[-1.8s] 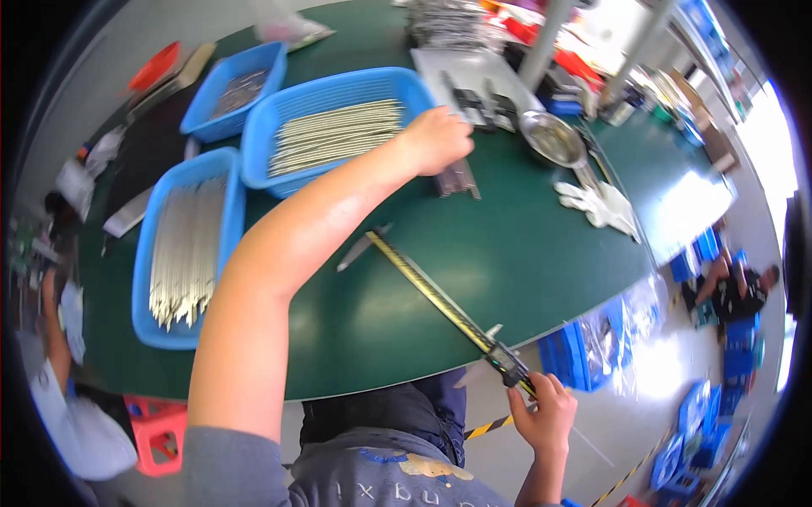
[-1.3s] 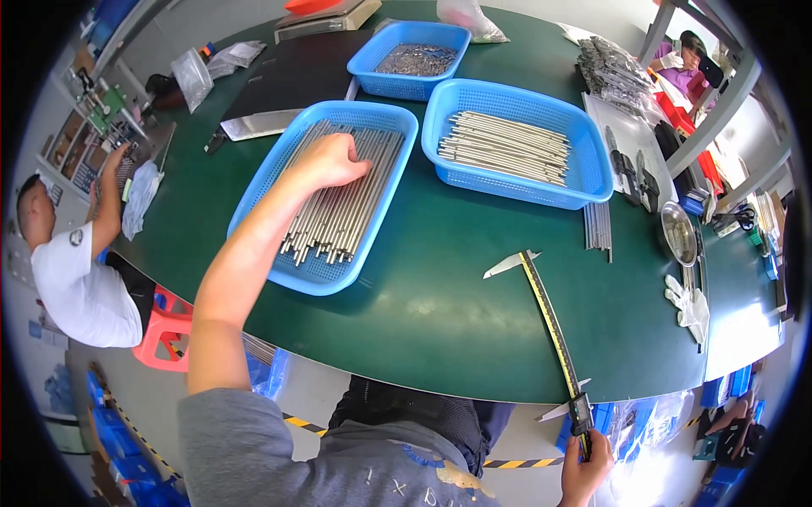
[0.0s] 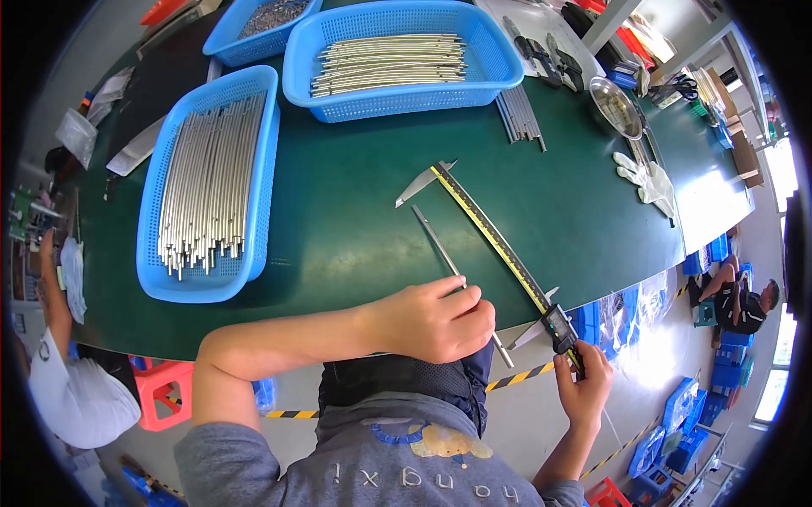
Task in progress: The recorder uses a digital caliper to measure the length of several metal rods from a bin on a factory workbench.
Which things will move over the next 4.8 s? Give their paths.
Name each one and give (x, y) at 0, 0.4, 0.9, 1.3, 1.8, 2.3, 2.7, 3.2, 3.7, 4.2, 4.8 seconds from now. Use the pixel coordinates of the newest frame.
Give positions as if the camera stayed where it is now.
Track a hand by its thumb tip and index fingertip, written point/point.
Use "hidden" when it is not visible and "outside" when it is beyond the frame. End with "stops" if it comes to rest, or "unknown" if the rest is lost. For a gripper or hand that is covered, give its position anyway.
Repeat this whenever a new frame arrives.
digital caliper: (514, 262) (511, 263) (506, 270) (503, 269) (507, 270) (495, 270) (489, 276) (485, 269) (510, 256) (518, 252) (513, 261)
thin metal rod: (462, 281) (457, 275) (455, 273) (453, 272) (454, 271) (447, 272) (442, 273) (449, 279) hidden hidden hidden
left hand: (475, 323)/(480, 319) (470, 314)/(477, 311) (469, 307)/(470, 299) (468, 305)/(467, 300) (467, 306)/(473, 300) (463, 300)/(464, 295) (449, 300)/(462, 292) (452, 309)/(468, 299) (407, 66)/(412, 60) (251, 134)/(241, 145) (475, 304)/(496, 297)
right hand: (558, 357)/(574, 346) (557, 358)/(573, 347) (549, 366)/(567, 353) (549, 368)/(565, 352) (549, 369)/(566, 355) (536, 368)/(558, 359) (525, 367)/(550, 364) (528, 365)/(549, 357) (550, 356)/(564, 348) (558, 351)/(570, 340) (552, 359)/(569, 350)

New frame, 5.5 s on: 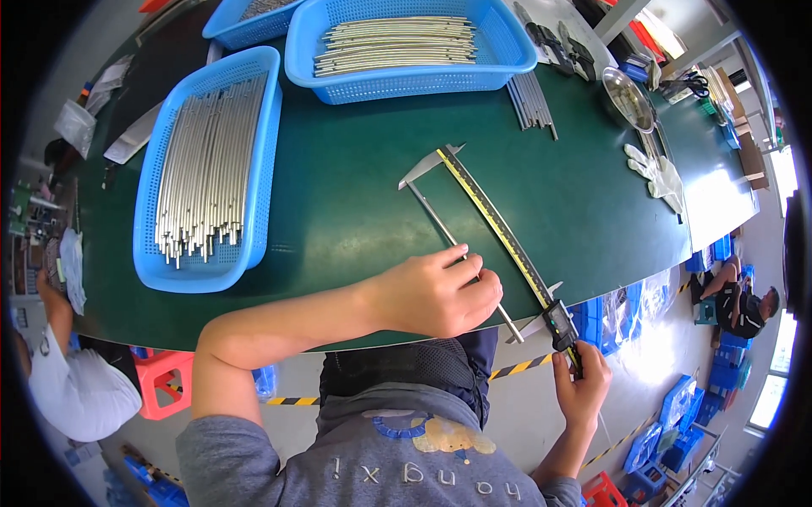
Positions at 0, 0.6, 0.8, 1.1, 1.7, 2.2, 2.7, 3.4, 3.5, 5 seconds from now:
digital caliper: (519, 255) (508, 259) (503, 261) (501, 260) (493, 264) (493, 260) (493, 261) (502, 247) (504, 233) (506, 216)
thin metal rod: (466, 259) (454, 254) (454, 256) (453, 258) (448, 261) (448, 262) (447, 262) (443, 251) (475, 240) hidden
left hand: (475, 298)/(491, 289) (467, 291)/(477, 283) (465, 287)/(475, 280) (462, 287)/(473, 280) (450, 277)/(472, 272) (453, 280)/(464, 274) (449, 280)/(463, 273) (442, 256)/(455, 252) (477, 239)/(494, 235) (234, 64)/(227, 67)
right hand: (556, 354)/(573, 346) (546, 360)/(565, 348) (543, 362)/(562, 350) (539, 360)/(561, 354) (532, 359)/(555, 351) (534, 360)/(557, 350) (531, 359)/(555, 358) (547, 320)/(566, 317) (543, 304)/(564, 291) (571, 288)/(587, 259)

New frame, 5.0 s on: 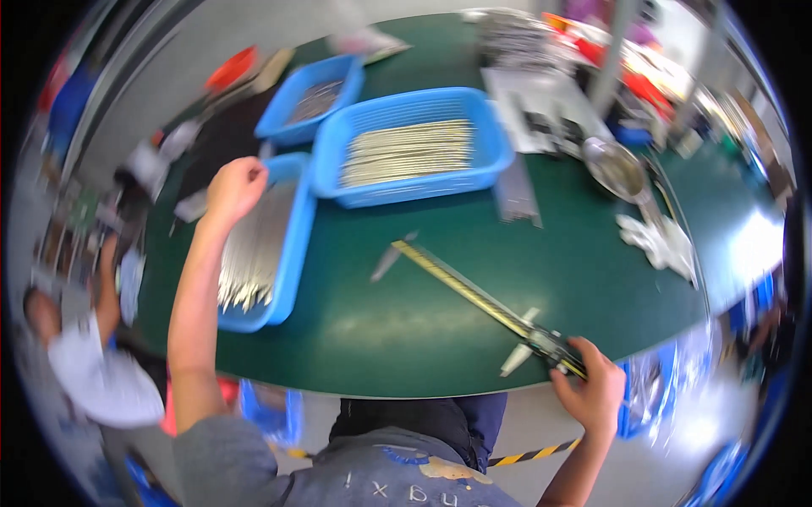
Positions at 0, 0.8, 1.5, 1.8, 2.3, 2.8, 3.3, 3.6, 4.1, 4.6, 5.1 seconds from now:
digital caliper: (491, 307) (530, 289) (516, 313) (511, 338) (511, 341) (509, 342) (489, 341) (483, 346) (471, 348) (471, 350) (494, 333)
thin metal rod: hidden hidden (284, 188) (432, 365) (438, 350) (438, 347) (426, 342) (423, 345) (418, 347) (417, 351) (397, 136)
left hand: (268, 175)/(265, 175) (291, 235)/(275, 234) (288, 218)/(285, 204) (435, 392)/(447, 389) (448, 378)/(455, 373) (445, 373)/(453, 367) (435, 367)/(443, 360) (427, 364)/(440, 357) (419, 360)/(436, 354) (424, 366)/(430, 360) (397, 149)/(399, 141)
right hand: (555, 371)/(573, 341) (582, 369)/(595, 340) (562, 397)/(581, 371) (548, 427)/(569, 414) (547, 432)/(568, 417) (544, 436)/(564, 421) (531, 437)/(551, 419) (518, 434)/(544, 430) (507, 433)/(534, 433) (512, 440)/(534, 434) (535, 428)/(553, 420)

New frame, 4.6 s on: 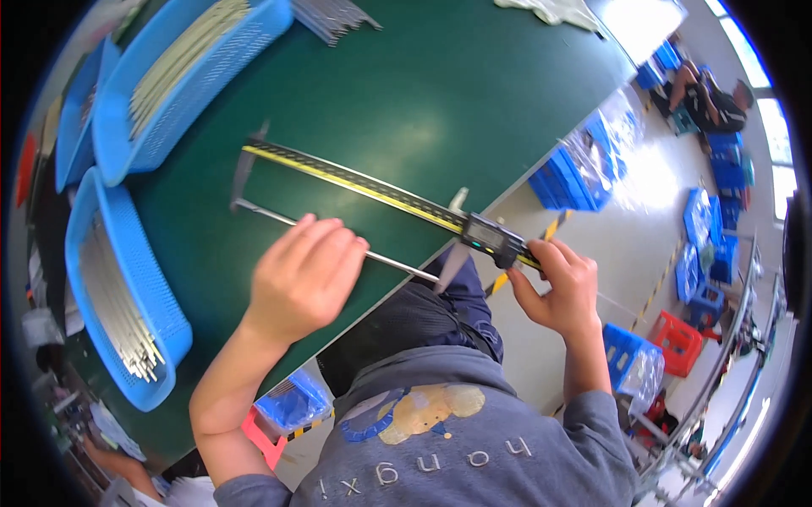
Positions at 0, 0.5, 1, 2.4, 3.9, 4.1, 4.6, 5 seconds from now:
digital caliper: (397, 200) (411, 168) (422, 156) (414, 168) (397, 179) (401, 188) (394, 192) (391, 196)
thin metal rod: (335, 241) (175, 37) hidden hidden hidden hidden hidden hidden
thin metal rod: hidden hidden hidden (353, 246) (328, 232) (332, 234) (329, 237) (329, 240)
left hand: (355, 253)/(358, 242) (182, 49)/(180, 40) (122, 199)/(120, 210) (386, 274)/(388, 272) (359, 258)/(360, 249) (355, 254)/(357, 246) (350, 254)/(355, 241) (341, 255)/(352, 240)
right hand: (508, 273)/(528, 254) (522, 246)/(537, 228) (535, 229)/(544, 212) (527, 240)/(537, 222) (519, 257)/(529, 230) (513, 264)/(528, 238) (504, 268)/(524, 244) (497, 270)/(522, 248)

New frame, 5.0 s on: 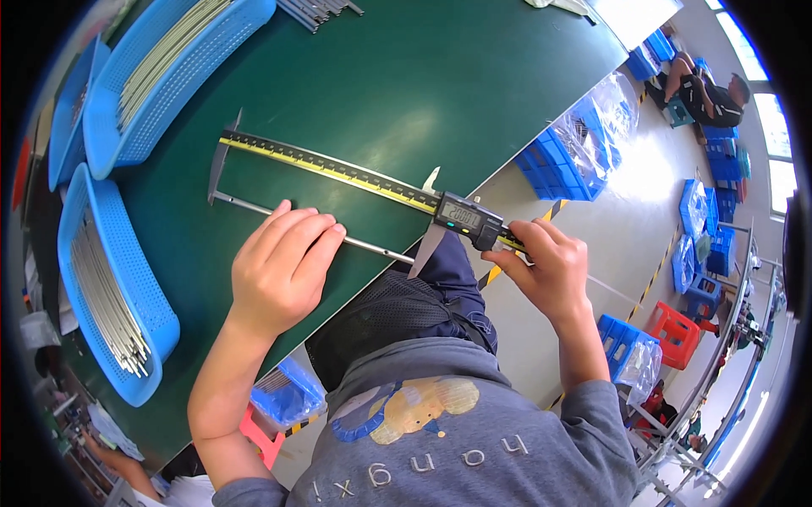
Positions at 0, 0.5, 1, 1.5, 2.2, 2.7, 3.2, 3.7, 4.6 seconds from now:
digital caliper: (376, 184) (379, 189) (381, 174) (406, 151) (397, 151) (402, 155) (398, 161) (377, 179) (371, 189)
thin metal rod: (312, 229) (314, 231) (269, 213) hidden hidden hidden hidden hidden hidden
thin metal rod: hidden hidden hidden hidden (59, 213) (339, 226) (323, 218) (312, 225) (309, 235)
left hand: (325, 244)/(335, 228) (319, 242)/(333, 222) (254, 212)/(251, 200) (196, 48)/(196, 50) (67, 206)/(66, 203) (384, 265)/(396, 246) (370, 252)/(377, 233) (351, 247)/(356, 231) (321, 242)/(340, 220)
right hand: (487, 256)/(513, 233) (483, 265)/(507, 235) (496, 246)/(513, 222) (519, 225)/(532, 205) (512, 223)/(526, 200) (514, 229)/(529, 206) (512, 234)/(525, 209) (497, 245)/(516, 222) (479, 254)/(506, 230)

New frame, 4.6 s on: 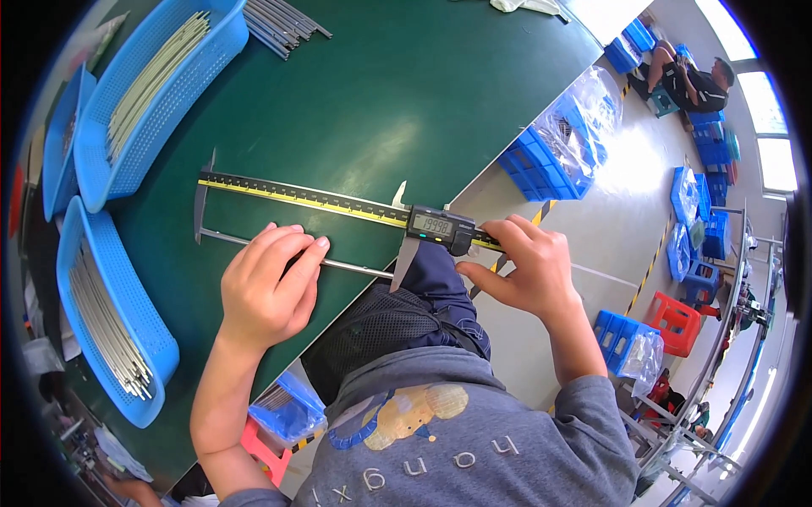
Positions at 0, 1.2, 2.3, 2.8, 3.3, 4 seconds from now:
digital caliper: (353, 207) (346, 185) (377, 160) (379, 152) (380, 159) (375, 176)
thin metal rod: (294, 256) (143, 64) hidden hidden hidden hidden
thin metal rod: hidden hidden hidden hidden (98, 266) (317, 254)
left hand: (307, 262)/(323, 241) (152, 71)/(153, 65) (122, 250)/(112, 254) (121, 241)/(118, 249) (87, 249)/(88, 250) (354, 270)/(349, 263)
right hand: (463, 263)/(488, 237) (478, 239)/(491, 217) (496, 223)/(506, 198) (495, 216)/(508, 194) (501, 226)/(510, 200) (496, 236)/(506, 212)

